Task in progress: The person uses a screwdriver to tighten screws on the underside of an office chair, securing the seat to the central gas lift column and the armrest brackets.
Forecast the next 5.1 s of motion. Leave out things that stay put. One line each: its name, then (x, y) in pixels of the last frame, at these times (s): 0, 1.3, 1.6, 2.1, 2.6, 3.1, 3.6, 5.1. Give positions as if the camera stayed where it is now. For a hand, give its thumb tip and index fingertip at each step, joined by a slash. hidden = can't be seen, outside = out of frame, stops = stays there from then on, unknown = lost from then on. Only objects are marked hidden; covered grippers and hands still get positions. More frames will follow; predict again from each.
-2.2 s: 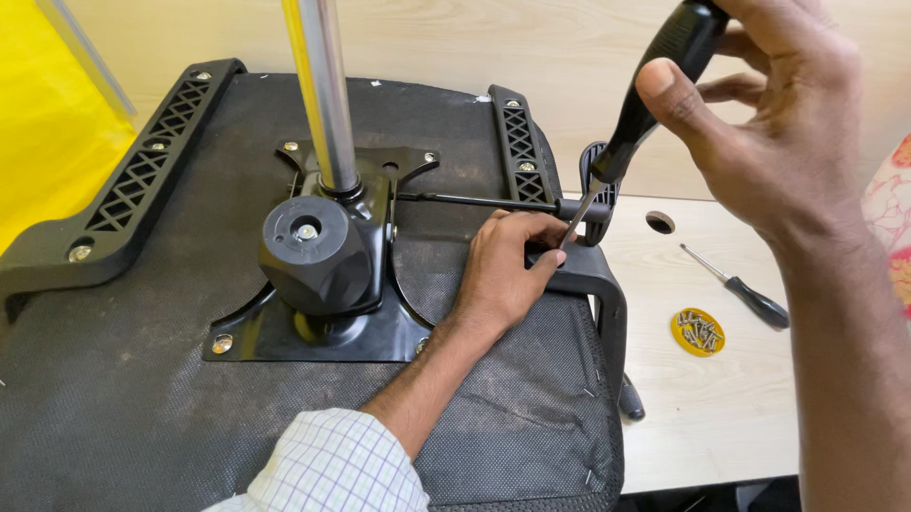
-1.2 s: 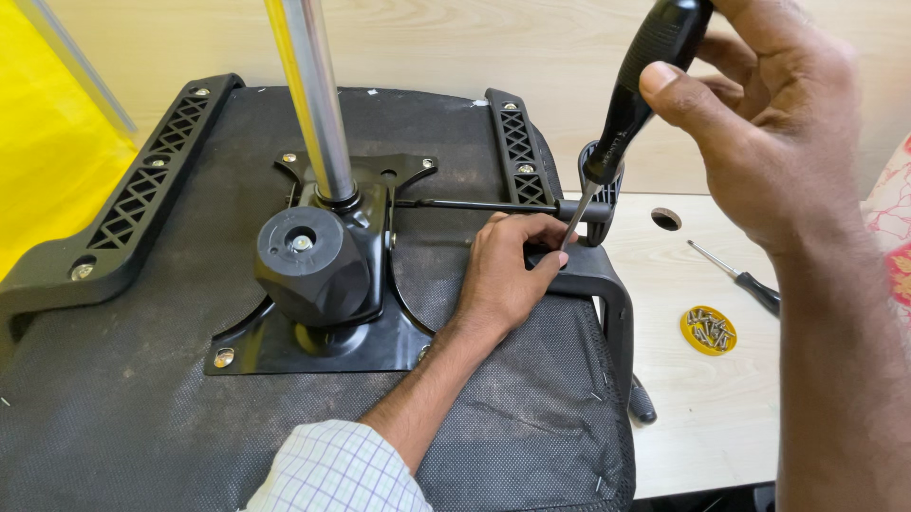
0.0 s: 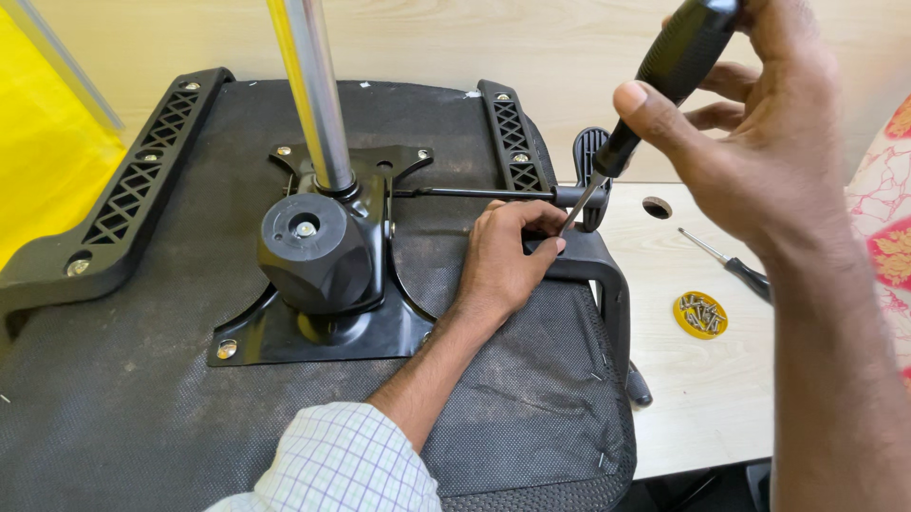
large black-handled screwdriver: (649, 100) (644, 98) (645, 94) (627, 92) (629, 96) (631, 94) (637, 96) (604, 36)
left hand: (559, 242)/(564, 226) (564, 243)/(567, 226) (569, 246)/(570, 226) (571, 245)/(568, 228) (569, 242)/(568, 227) (568, 244)/(568, 228) (570, 244)/(569, 229) (509, 155)/(526, 152)
right hand: (617, 96)/(686, 1) (618, 119)/(707, 21) (625, 128)/(722, 0) (609, 142)/(710, 2) (597, 142)/(711, 4) (596, 142)/(712, 9) (593, 148)/(726, 9) (584, 50)/outside

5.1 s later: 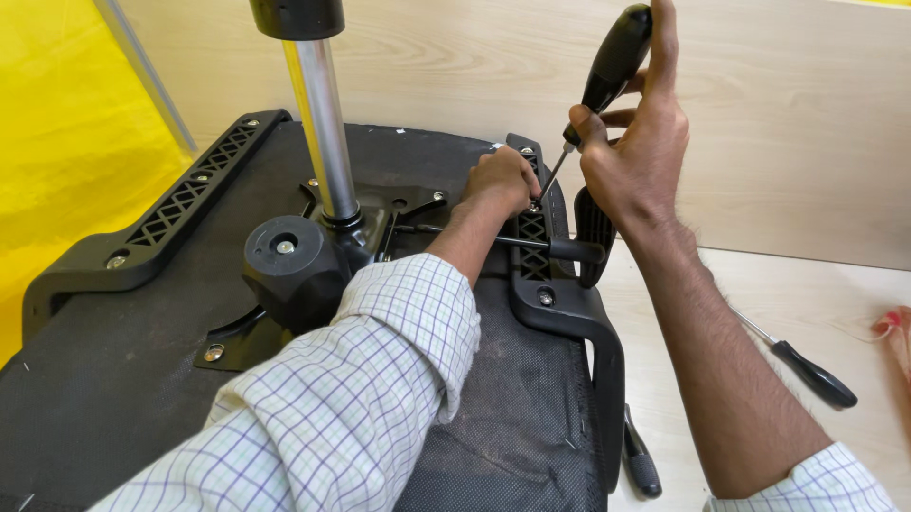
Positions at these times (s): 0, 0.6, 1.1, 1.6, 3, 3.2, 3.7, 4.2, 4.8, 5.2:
large black-handled screwdriver: (596, 97) (594, 91) (593, 94) (587, 90) (583, 89) (585, 88) (578, 92) (563, 88) (562, 85) (572, 84)
left hand: (521, 200)/(537, 198) (528, 199)/(536, 197) (550, 211)/(537, 197) (546, 195)/(539, 185) (557, 170)/(548, 173) (557, 175)/(547, 177) (556, 183)/(544, 176) (558, 182)/(545, 174) (552, 181)/(546, 183) (551, 177)/(550, 173)
right hand: (585, 108)/(667, 22) (581, 101)/(652, 21) (556, 109)/(642, 24) (574, 103)/outside (576, 102)/(624, 3) (578, 107)/(623, 8) (559, 117)/(617, 1) (530, 124)/(593, 1) (532, 121)/(587, 0) (545, 102)/(605, 11)

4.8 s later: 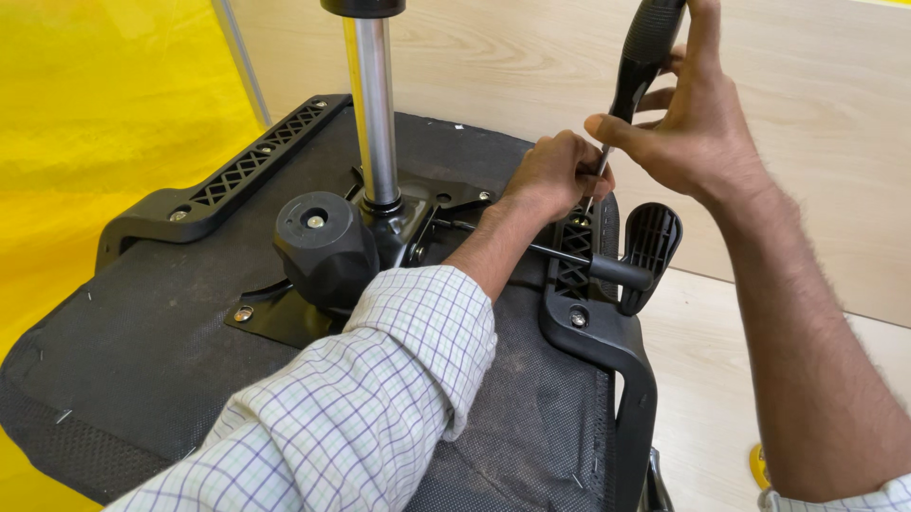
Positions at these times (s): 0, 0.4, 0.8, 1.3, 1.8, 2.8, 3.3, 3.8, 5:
large black-handled screwdriver: (633, 82) (645, 83) (673, 32) (648, 55) (647, 67) (633, 51) (630, 54) (665, 64) (661, 54)
left hand: (610, 191)/(604, 193) (610, 187)/(610, 182) (601, 229)/(577, 176) (604, 207)/(578, 175) (590, 188)/(589, 165) (600, 186)/(598, 169) stops
right hand: (594, 122)/outside (612, 102)/outside (651, 26)/outside (634, 68)/outside (633, 73)/(694, 10) (617, 79)/outside (605, 76)/outside (637, 80)/outside (641, 64)/(688, 43)

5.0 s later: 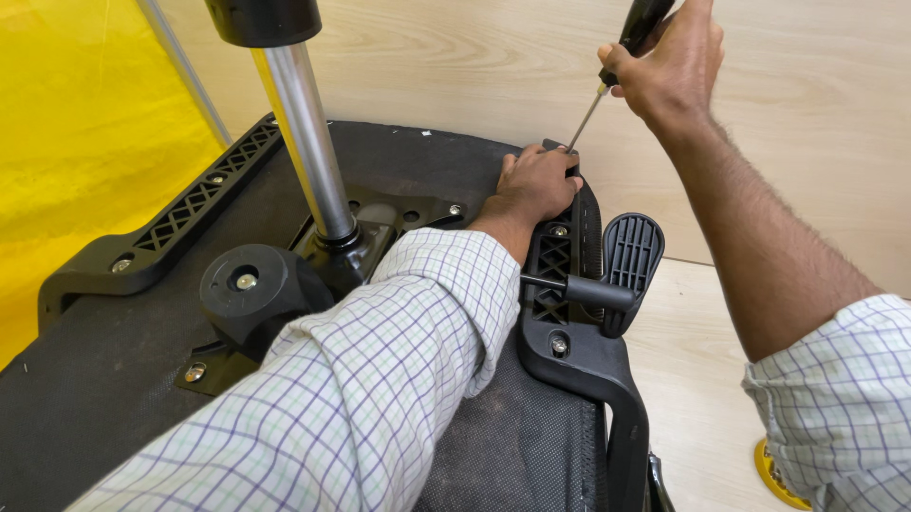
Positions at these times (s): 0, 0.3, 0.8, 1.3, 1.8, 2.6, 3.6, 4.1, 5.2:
large black-handled screwdriver: (632, 37) (608, 35) (654, 53) (656, 57) (614, 41) (671, 67) (656, 44) (682, 66) (655, 53)
right hand: (611, 49)/(660, 22) (589, 64)/(626, 2) (638, 66)/(729, 2) (634, 66)/(720, 18) (597, 62)/(624, 35) (651, 78)/outside (635, 60)/outside (666, 79)/(781, 10) (640, 68)/outside

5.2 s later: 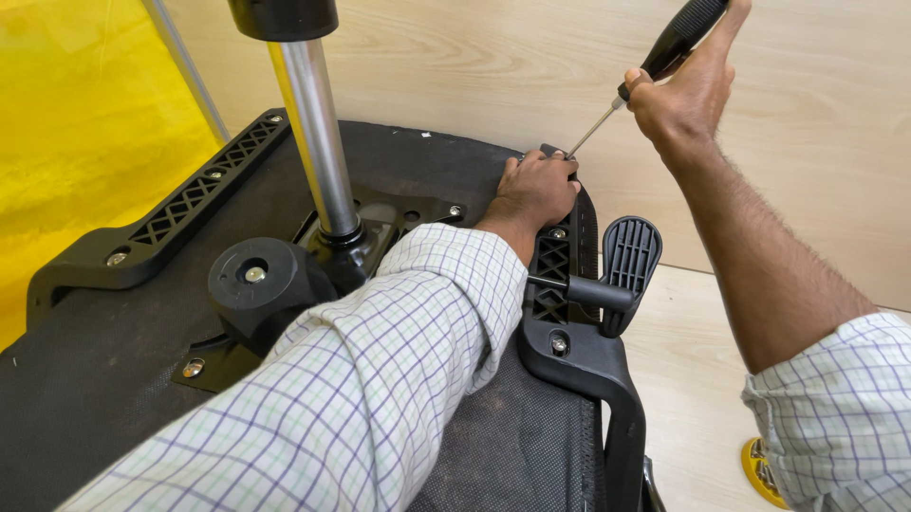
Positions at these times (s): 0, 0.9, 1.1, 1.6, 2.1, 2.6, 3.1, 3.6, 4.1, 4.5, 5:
large black-handled screwdriver: (656, 64) (620, 52) (657, 65) (634, 63) (633, 55) (679, 80) (619, 54) (667, 80) (627, 53) (675, 80) (643, 54)
right hand: (641, 78)/outside (609, 64)/(647, 24) (644, 72)/(728, 19) (605, 70)/(659, 40) (616, 56)/(655, 33) (663, 85)/(786, 37) (606, 68)/(631, 46) (647, 81)/(761, 22) (612, 62)/(635, 55) (670, 86)/(763, 29) (611, 50)/(665, 29)

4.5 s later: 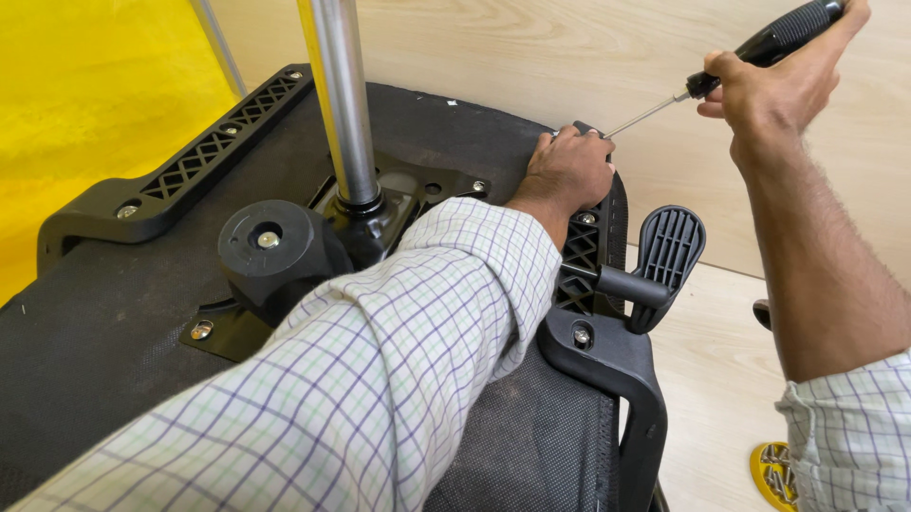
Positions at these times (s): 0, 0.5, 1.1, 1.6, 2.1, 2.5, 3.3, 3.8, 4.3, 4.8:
large black-handled screwdriver: (735, 64) (705, 32) (668, 25) (713, 43) (734, 82) (666, 33) (692, 92) (691, 82) (690, 81) (684, 76)
left hand: (611, 166)/(607, 154) (613, 165)/(607, 155) (610, 169)/(607, 157) (615, 174)/(617, 145) (608, 183)/(582, 136) (610, 182)/(584, 133) (623, 205)/(620, 194) (620, 203)/(613, 195) (624, 212)/(613, 199) (624, 202)/(613, 197)
right hand: (728, 71)/(845, 10) (670, 26)/(734, 4) (649, 44)/(686, 19) (686, 47)/outside (712, 88)/(845, 28) (637, 44)/outside (656, 93)/outside (655, 93)/outside (627, 97)/outside (636, 81)/outside

